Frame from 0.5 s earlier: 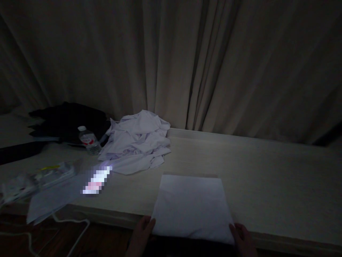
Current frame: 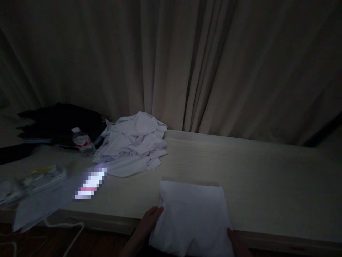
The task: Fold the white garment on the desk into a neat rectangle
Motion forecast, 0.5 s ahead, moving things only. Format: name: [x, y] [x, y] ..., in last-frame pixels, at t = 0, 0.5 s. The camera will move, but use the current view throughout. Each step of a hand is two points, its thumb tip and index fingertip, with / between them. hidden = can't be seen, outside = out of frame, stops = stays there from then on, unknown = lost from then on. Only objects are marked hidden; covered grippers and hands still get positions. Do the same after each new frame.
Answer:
left hand: [162, 206]/[165, 209] [162, 189]/[162, 191]

